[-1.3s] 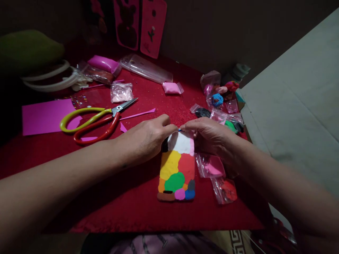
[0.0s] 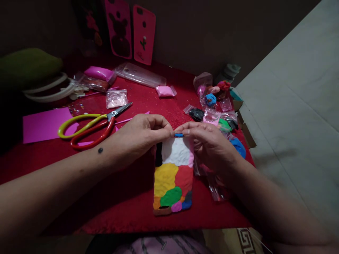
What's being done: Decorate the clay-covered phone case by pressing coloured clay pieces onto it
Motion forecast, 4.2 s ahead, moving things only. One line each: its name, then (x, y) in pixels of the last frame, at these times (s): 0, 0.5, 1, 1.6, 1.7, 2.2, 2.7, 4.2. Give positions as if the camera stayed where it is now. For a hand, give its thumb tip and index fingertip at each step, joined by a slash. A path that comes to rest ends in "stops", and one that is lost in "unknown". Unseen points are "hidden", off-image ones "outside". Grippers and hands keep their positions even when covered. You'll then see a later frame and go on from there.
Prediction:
left hand: (176, 134)/(171, 138) (175, 134)/(171, 138) (177, 136)/(174, 135) (175, 138)/(176, 134) (175, 139)/(176, 133) (174, 137)/(174, 131) (172, 138)/(173, 130) (171, 139)/(173, 128)
right hand: (180, 133)/(178, 135) (177, 135)/(178, 137) (173, 137)/(176, 140) stops

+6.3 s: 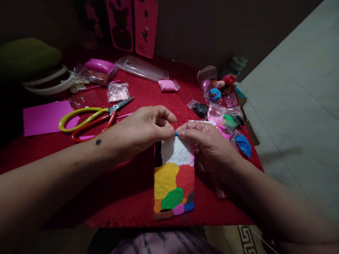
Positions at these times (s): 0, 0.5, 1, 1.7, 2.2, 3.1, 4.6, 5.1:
left hand: (177, 136)/(176, 125) (179, 133)/(176, 125) (180, 130)/(177, 124) (178, 130)/(177, 123) (181, 132)/(178, 124) (177, 132)/(178, 125) (179, 135)/(178, 135) (178, 136)/(176, 137)
right hand: (175, 134)/(178, 138) (176, 134)/(179, 139) (179, 132)/(181, 136) (181, 133)/(183, 136) (176, 131)/(182, 138) (183, 126)/(186, 136) (179, 131)/(184, 140) (180, 132)/(188, 144)

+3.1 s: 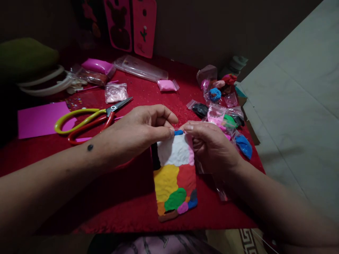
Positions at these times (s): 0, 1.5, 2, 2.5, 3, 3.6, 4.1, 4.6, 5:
clay-covered phone case: (174, 175) (176, 178) (177, 180) stops
left hand: (177, 134)/(177, 126) (179, 136)/(177, 137) (177, 138)/(176, 139) (177, 139)/(178, 139) (182, 136)/(176, 140) stops
right hand: (182, 127)/(185, 137) (178, 133)/(183, 142) (180, 134)/(187, 145) (179, 132)/(188, 146) (179, 134)/(186, 147) (180, 135)/(183, 145) (179, 136)/(180, 145) (178, 136)/(186, 148) (178, 136)/(181, 146)

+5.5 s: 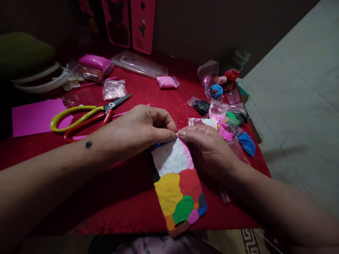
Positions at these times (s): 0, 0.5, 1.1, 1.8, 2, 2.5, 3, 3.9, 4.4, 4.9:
clay-covered phone case: (176, 181) (177, 184) (177, 183) (191, 174) (190, 175) (186, 172) (188, 171) (186, 171) stops
pink plastic sculpting tool: (121, 114) (121, 114) (121, 114) (121, 114) hidden hidden hidden (168, 126) stops
left hand: (178, 138)/(175, 137) (175, 141)/(175, 139) (174, 136)/(173, 135) (142, 118)/(141, 123) (155, 118)/(150, 124) (146, 111)/(140, 114) unknown
right hand: (177, 134)/(179, 144) (175, 136)/(181, 148) (177, 136)/(181, 147) (193, 122)/(199, 126) (194, 122)/(200, 127) (188, 125)/(196, 131) (185, 127)/(191, 131) (181, 126)/(188, 134) stops

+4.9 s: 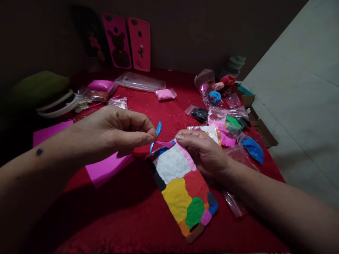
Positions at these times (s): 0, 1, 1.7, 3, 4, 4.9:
clay-covered phone case: (181, 186) (181, 187) (181, 187) (180, 183) (180, 177) (164, 166)
pink plastic sculpting tool: (159, 143) (158, 143) (159, 144) (146, 130) (143, 119) (155, 116)
left hand: (159, 138)/(150, 149) (160, 138)/(150, 149) (160, 140)/(150, 152) (143, 126)/(133, 135) (139, 116)/(138, 118) (163, 124)/(154, 135)
right hand: (174, 140)/(182, 147) (174, 140)/(182, 147) (174, 141)/(184, 149) (179, 136)/(188, 142) (184, 132)/(190, 135) (192, 120)/(183, 128)

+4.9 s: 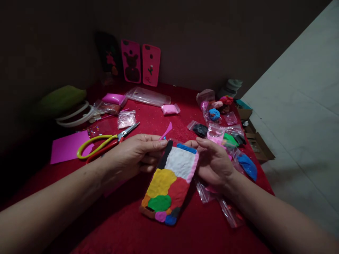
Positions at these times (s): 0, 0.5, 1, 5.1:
clay-covered phone case: (171, 181) (170, 184) (172, 177) (168, 188)
pink plastic sculpting tool: (164, 135) (164, 131) (172, 156) (160, 143)
left hand: (171, 143)/(162, 151) (167, 136)/(158, 148) (162, 169)/(168, 164) (163, 141)/(160, 148)
right hand: (196, 141)/(187, 146) (187, 149)/(183, 152) (186, 149)/(183, 151) (190, 155)/(189, 155)

